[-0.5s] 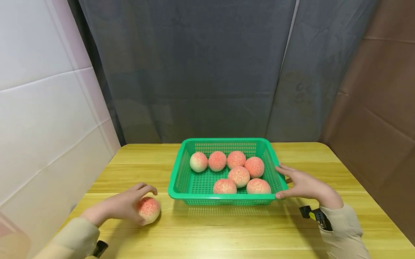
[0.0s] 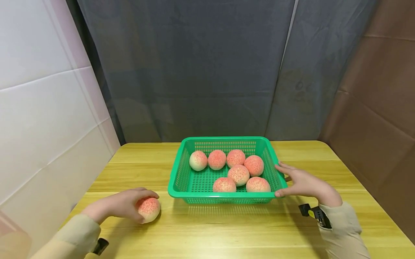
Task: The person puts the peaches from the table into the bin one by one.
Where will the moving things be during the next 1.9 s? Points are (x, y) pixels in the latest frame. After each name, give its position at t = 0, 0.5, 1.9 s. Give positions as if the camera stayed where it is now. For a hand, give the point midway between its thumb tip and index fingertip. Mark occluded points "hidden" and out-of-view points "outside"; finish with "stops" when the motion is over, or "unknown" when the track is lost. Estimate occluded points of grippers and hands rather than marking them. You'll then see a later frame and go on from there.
pink and yellow peach: (147, 209) (148, 209) (174, 153)
left hand: (144, 209) (143, 208) (169, 153)

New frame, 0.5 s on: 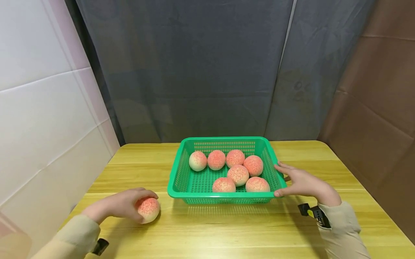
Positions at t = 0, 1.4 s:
pink and yellow peach: (147, 209) (174, 153)
left hand: (143, 209) (168, 153)

